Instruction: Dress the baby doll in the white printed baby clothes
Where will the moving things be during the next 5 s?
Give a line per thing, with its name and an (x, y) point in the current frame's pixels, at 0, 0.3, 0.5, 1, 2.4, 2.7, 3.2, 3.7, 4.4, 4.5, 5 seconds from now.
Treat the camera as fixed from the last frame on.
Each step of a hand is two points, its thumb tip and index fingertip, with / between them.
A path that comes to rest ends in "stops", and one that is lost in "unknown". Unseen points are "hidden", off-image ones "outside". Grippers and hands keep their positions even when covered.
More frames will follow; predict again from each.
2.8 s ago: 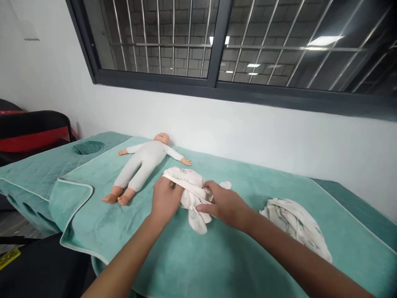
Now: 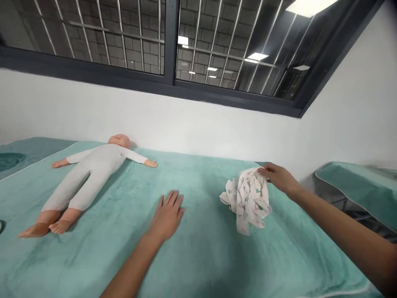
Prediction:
white printed baby shirt: hidden hidden (271, 183) (260, 156) (171, 198) (170, 194) (172, 191) (173, 186) stops
left hand: (180, 207)/(181, 196) (192, 199)/(190, 189) (191, 200)/(189, 190) (187, 195)/(184, 183) (137, 167)/(139, 166) (161, 185)/(165, 180) (159, 177)/(159, 168) (164, 178)/(161, 170) (168, 181)/(167, 174) (168, 186)/(168, 177) (141, 210)/(151, 204)

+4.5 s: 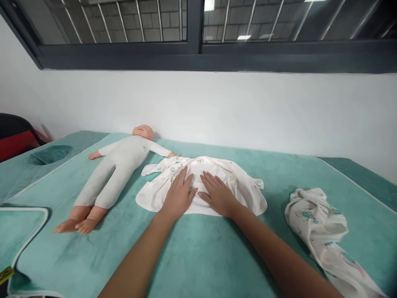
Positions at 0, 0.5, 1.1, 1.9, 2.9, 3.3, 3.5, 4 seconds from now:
left hand: (195, 189)/(194, 177) (164, 218)/(175, 210) (156, 221)/(165, 224) (160, 217)/(167, 223) stops
right hand: (200, 193)/(200, 177) (235, 215)/(230, 213) (256, 191)/(255, 191) (269, 164)/(269, 166) (246, 178)/(243, 172) (260, 175)/(265, 175) (264, 174)/(265, 171) (267, 176)/(265, 169)

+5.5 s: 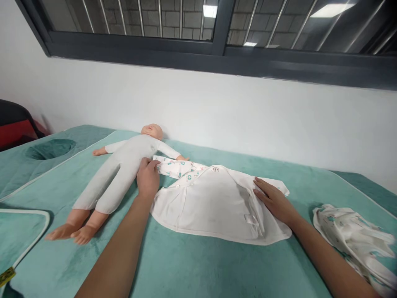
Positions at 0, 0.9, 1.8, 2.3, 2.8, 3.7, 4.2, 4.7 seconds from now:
baby doll: (131, 155) (131, 155) (131, 155) (131, 155) (131, 155) (135, 158) (145, 156) (173, 152)
left hand: (155, 166)/(160, 163) (166, 229)/(179, 222) (158, 177)/(154, 170) (158, 173)/(160, 168) (173, 180)/(179, 179) unknown
right hand: (255, 191)/(252, 182) (269, 247)/(256, 232) (237, 243)/(227, 224) (193, 179)/(192, 174) (191, 172)/(190, 173) (156, 146)/(164, 149) (147, 135)/(146, 140) (185, 119)/(179, 125)

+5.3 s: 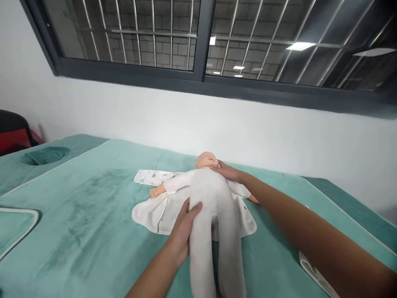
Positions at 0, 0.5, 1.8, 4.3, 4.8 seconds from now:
baby doll: (211, 197) (206, 199) (209, 194) (190, 197) (190, 195)
white printed baby shirt: (186, 207) (186, 207) (179, 204) (187, 187) (180, 185)
left hand: (202, 202)/(198, 196) (189, 191)/(192, 194) (158, 174)/(158, 173) (196, 181)/(200, 183) (176, 212)/(178, 213)
right hand: (210, 166)/(211, 161) (181, 175)/(180, 169) (174, 180)/(176, 179) (202, 189)/(202, 192) (204, 189)/(207, 194)

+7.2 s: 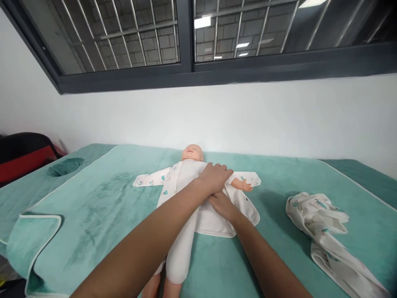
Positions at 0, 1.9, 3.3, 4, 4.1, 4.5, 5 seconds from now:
baby doll: (188, 189) hidden (186, 191) (186, 191) (185, 191) (184, 186) (166, 196)

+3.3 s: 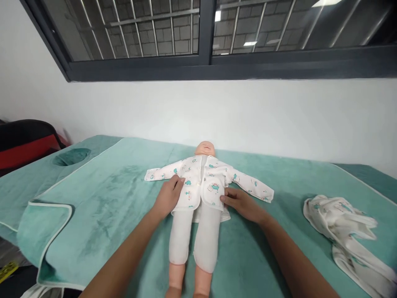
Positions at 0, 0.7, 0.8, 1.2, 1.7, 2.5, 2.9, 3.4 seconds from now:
white printed baby shirt: (202, 181) (201, 183) (202, 182) (205, 180) (203, 178) (205, 180) (188, 178) (188, 178)
white printed baby pants: (344, 232) (344, 232) (344, 232) (344, 232) (344, 232) (282, 238) (229, 243) (192, 253)
left hand: (184, 177)/(178, 188) (181, 176)/(182, 175) (185, 178)/(184, 172) (187, 177)/(187, 171) (181, 177)/(181, 175) (193, 195)/(188, 201) (200, 206)/(212, 196) (173, 176)/(179, 171)
right hand: (220, 197)/(228, 205) (227, 186)/(224, 185) (222, 183)/(219, 179) (224, 176)/(222, 173) (216, 204)/(220, 202) unknown

